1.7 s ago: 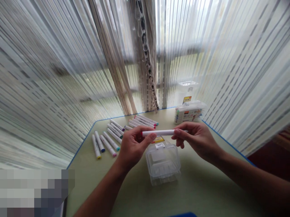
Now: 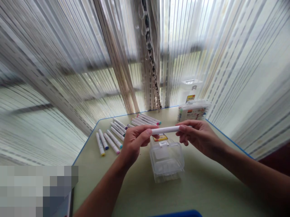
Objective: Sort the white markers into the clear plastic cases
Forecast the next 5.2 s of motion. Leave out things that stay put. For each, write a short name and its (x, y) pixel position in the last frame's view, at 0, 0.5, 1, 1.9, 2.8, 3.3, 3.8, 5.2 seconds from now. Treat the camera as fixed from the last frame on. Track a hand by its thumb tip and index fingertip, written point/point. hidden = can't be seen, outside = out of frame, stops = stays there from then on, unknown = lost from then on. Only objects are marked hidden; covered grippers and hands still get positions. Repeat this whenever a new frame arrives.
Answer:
left hand: (152, 131)/(159, 127) (155, 134)/(158, 129) (152, 132)/(158, 127) (149, 125)/(155, 124) (156, 130)/(159, 127) (160, 134)/(158, 131) (151, 129)/(157, 125) (151, 127)/(156, 124)
right hand: (179, 128)/(177, 129) (180, 128)/(177, 128) (181, 126)/(179, 129) (184, 123)/(176, 124) (181, 127)/(179, 129) (180, 131)/(176, 129) (182, 125)/(179, 127) (184, 124)/(177, 124)

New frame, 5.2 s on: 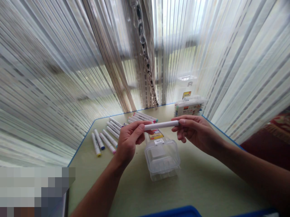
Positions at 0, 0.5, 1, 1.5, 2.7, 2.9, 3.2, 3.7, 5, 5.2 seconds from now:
left hand: (145, 126)/(152, 122) (151, 129)/(154, 127) (153, 130)/(154, 126) (146, 128)/(152, 123) (148, 127)/(152, 123) (144, 126)/(150, 121) (145, 126)/(150, 121) (154, 130)/(152, 127) (144, 124)/(145, 122) (143, 123)/(144, 122)
right hand: (179, 121)/(173, 121) (178, 123)/(174, 124) (175, 128)/(172, 125) (177, 122)/(173, 122) (177, 122)/(173, 124) (178, 120)/(173, 121) (178, 120)/(174, 121) (175, 128)/(171, 125) stops

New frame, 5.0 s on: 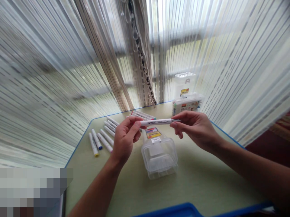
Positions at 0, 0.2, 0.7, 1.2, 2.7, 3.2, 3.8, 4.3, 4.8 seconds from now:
white marker with red cap: (157, 122) (157, 122) (156, 121) (156, 121) (154, 126) (157, 128) (157, 123) (159, 122) (162, 122)
left hand: (141, 123)/(143, 121) (140, 122)/(141, 121) (140, 122)/(141, 120) (143, 125)/(142, 121) (147, 128)/(146, 121) (151, 133)/(151, 123) (147, 126)/(147, 123) (149, 127)/(148, 123) (152, 133)/(150, 123)
right hand: (172, 126)/(172, 121) (172, 126)/(172, 121) (172, 126)/(173, 120) (171, 126)/(171, 120) (168, 133)/(165, 128) (167, 138)/(163, 131) (173, 124)/(170, 120) (174, 121)/(171, 117) (176, 120)/(173, 116)

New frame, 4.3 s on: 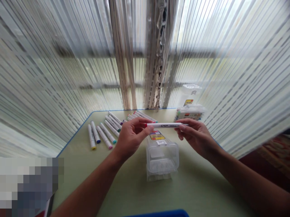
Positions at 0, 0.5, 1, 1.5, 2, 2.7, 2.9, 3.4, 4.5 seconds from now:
white marker with red cap: (165, 125) (169, 126) (168, 125) (168, 125) (167, 125) (167, 124) (167, 125) (169, 124) (194, 166)
left hand: (155, 128)/(154, 125) (158, 135)/(157, 125) (157, 133)/(155, 124) (156, 132)/(155, 124) (154, 130)/(153, 122) (154, 130)/(153, 123) (153, 129)/(152, 123) (155, 129)/(153, 123) (136, 118)/(149, 121)
right hand: (179, 127)/(176, 123) (181, 127)/(178, 123) (182, 127)/(180, 122) (182, 127)/(180, 123) (180, 130)/(180, 124) (178, 131)/(179, 123) (180, 131)/(181, 123) (183, 128)/(183, 123) (229, 192)/(227, 181)

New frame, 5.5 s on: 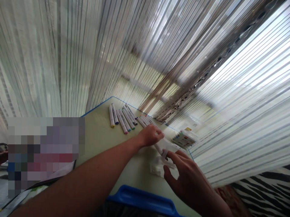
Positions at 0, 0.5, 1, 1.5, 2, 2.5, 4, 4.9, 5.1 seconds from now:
white marker with dark cap: hidden hidden hidden hidden (148, 126) (147, 129) (171, 129) (176, 128) (176, 129)
right hand: (167, 167)/(162, 161) (163, 167)/(160, 153) (194, 125)/(187, 129) (169, 135)/(166, 137) (166, 136)/(163, 137) (166, 137)/(163, 137) (180, 133)/(179, 129) (185, 132)/(184, 132) (184, 133)/(183, 130)

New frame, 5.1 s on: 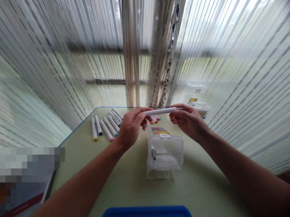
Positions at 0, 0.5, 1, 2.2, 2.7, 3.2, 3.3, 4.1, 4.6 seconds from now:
white marker with dark cap: (160, 112) (159, 115) (159, 116) (162, 116) (160, 114) (159, 113) (160, 113) (156, 118) (157, 114)
left hand: (147, 114)/(153, 111) (153, 117)/(153, 115) (157, 121)/(154, 117) (153, 117)/(155, 116) (147, 112)/(155, 112) (146, 115)/(154, 111) (148, 115)/(155, 111) (155, 120)/(156, 118) (146, 113)/(151, 112)
right hand: (173, 112)/(172, 109) (171, 116)/(171, 112) (171, 116)/(171, 112) (171, 116)/(173, 114) (173, 113)/(174, 112) (173, 113)/(175, 112) (174, 112)/(175, 112) (166, 120)/(168, 118) (172, 112)/(167, 110)

